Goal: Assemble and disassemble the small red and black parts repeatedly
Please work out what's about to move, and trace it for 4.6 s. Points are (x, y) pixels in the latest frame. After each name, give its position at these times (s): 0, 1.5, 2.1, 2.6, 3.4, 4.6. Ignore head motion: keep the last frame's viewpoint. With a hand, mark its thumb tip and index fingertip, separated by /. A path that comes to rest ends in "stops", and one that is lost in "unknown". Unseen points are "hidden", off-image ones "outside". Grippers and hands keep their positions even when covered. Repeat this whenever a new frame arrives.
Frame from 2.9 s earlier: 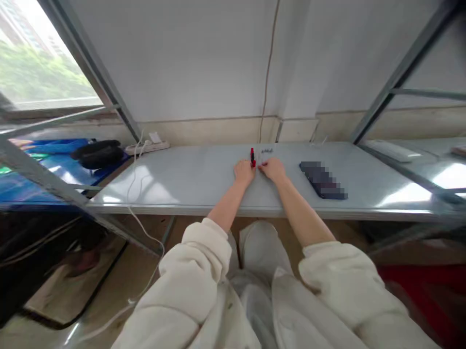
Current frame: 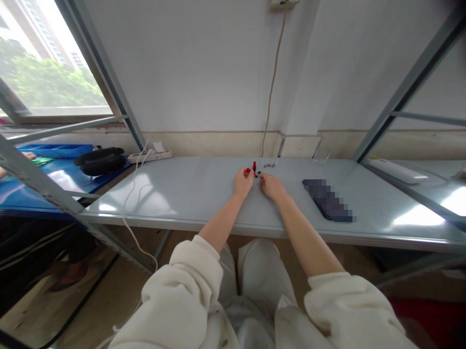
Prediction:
small red cylindrical part: (248, 171) (237, 166) (206, 170) stops
left hand: (251, 171)/(252, 172) (241, 165)/(241, 169) (209, 172)/(207, 173) (208, 174)/(205, 174) (205, 177)/(196, 174) (252, 183)/(254, 175)
right hand: (263, 181)/(260, 180) (255, 181)/(255, 177) (251, 181)/(255, 181) (251, 181)/(254, 181) (250, 183)/(253, 185) (269, 169)/(268, 172)

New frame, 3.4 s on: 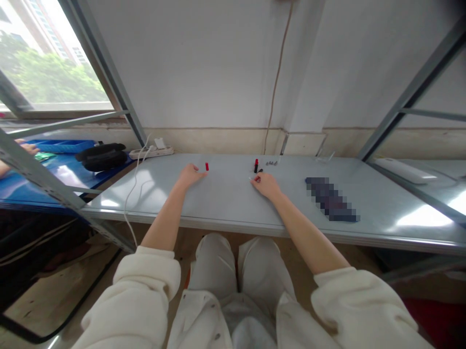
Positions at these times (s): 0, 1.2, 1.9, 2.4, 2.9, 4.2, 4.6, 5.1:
small black cylindrical part: (261, 172) (261, 172) hidden hidden (255, 170) (242, 170) (245, 170) (249, 171)
left hand: (206, 174)/(197, 171) (254, 181)/(256, 172) (260, 175)/(261, 172) (261, 176)/(264, 174) (252, 178)/(254, 177) (240, 169)/(237, 171) (241, 169)/(238, 172) (247, 171)/(244, 173)
right hand: (252, 181)/(254, 183) (271, 166)/(270, 169) (277, 161)/(276, 164) (277, 162)/(275, 165) unknown

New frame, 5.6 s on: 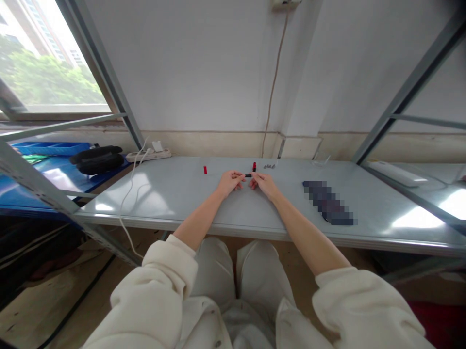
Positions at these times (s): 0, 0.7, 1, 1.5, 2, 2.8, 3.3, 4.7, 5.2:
small black cylindrical part: (248, 175) (246, 177) (245, 175) (227, 161) (214, 168) (211, 170) stops
left hand: (246, 176)/(243, 177) (243, 176)/(241, 176) (242, 175)/(241, 174) (226, 158)/(228, 157) (214, 166)/(217, 166) (209, 168)/(212, 168) (208, 169)/(212, 169) (253, 174)/(254, 170) (240, 173)/(239, 172)
right hand: (250, 172)/(248, 178) (267, 173)/(261, 175) (264, 174)/(259, 175) (262, 174)/(257, 175) (261, 175)/(256, 176) (261, 175)/(256, 176) (260, 175)/(256, 176) (266, 182)/(265, 181) (261, 179)/(258, 179)

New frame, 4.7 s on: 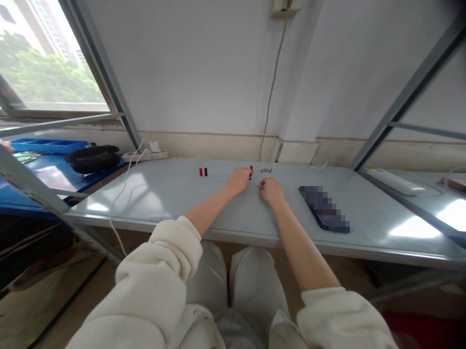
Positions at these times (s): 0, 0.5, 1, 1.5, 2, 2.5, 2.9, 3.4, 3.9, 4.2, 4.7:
small black cylindrical part: (250, 176) (240, 175) (238, 177) (239, 180) (242, 180) (243, 175) (224, 162) (215, 168) (211, 172) stops
left hand: (249, 178)/(251, 174) (236, 177)/(235, 175) (234, 179)/(233, 177) (235, 179)/(236, 178) (239, 182)/(238, 181) (238, 174)/(238, 174) (223, 160)/(224, 159) (214, 165)/(215, 164) (211, 169)/(212, 170) stops
right hand: (263, 187)/(262, 185) (257, 183)/(255, 183) (252, 184)/(250, 184) (251, 185)/(247, 183) (249, 182)/(246, 181) (254, 178)/(250, 182) (257, 187)/(255, 184) stops

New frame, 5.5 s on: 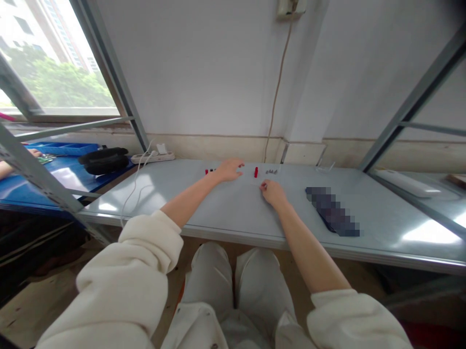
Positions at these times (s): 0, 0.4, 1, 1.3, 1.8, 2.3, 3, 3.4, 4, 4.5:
small red cylindrical part: (256, 174) (256, 174) (255, 176) (247, 175) (244, 179) (243, 173) (223, 173) stops
left hand: (240, 173)/(243, 166) (251, 179)/(257, 169) (251, 176)/(250, 175) (243, 176)/(242, 176) (240, 179)/(238, 178) (232, 173)/(231, 171) (215, 173)/(212, 169) (215, 172)/(212, 168) (235, 175)/(237, 169) (253, 177)/(258, 166)
right hand: (263, 188)/(262, 187) (265, 186)/(266, 187) (265, 185)/(266, 185) (262, 183)/(260, 183) (255, 184)/(252, 182) (245, 179)/(245, 177) (224, 178)/(224, 179) (222, 179)/(223, 180) (252, 175)/(252, 175) (263, 181)/(263, 179)

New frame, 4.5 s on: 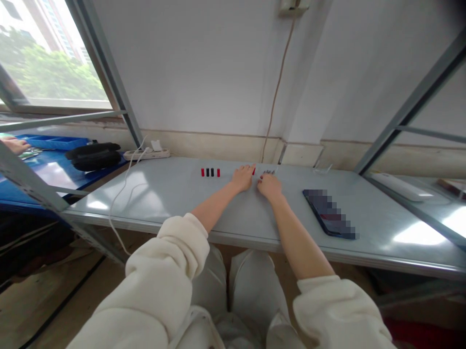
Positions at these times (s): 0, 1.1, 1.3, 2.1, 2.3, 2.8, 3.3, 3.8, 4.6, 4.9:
small red cylindrical part: (253, 172) (243, 179) (241, 174) (238, 174) (240, 174) (241, 174) (237, 181) (230, 172) (224, 173) hidden
left hand: (250, 176)/(255, 165) (239, 178)/(239, 177) (237, 175)/(236, 174) (235, 175)/(234, 175) (235, 175)/(235, 176) (237, 174)/(236, 176) (236, 173)/(235, 173) (220, 167)/(219, 164) (221, 169)/(220, 165) (229, 173)/(229, 167)
right hand: (261, 181)/(260, 179) (250, 181)/(253, 177) (249, 180)/(253, 176) (255, 166)/(255, 170) (254, 167)/(255, 171) (248, 170)/(249, 173) (237, 180)/(237, 180) (230, 177)/(230, 177) (230, 179)/(234, 176) (271, 180)/(276, 181)

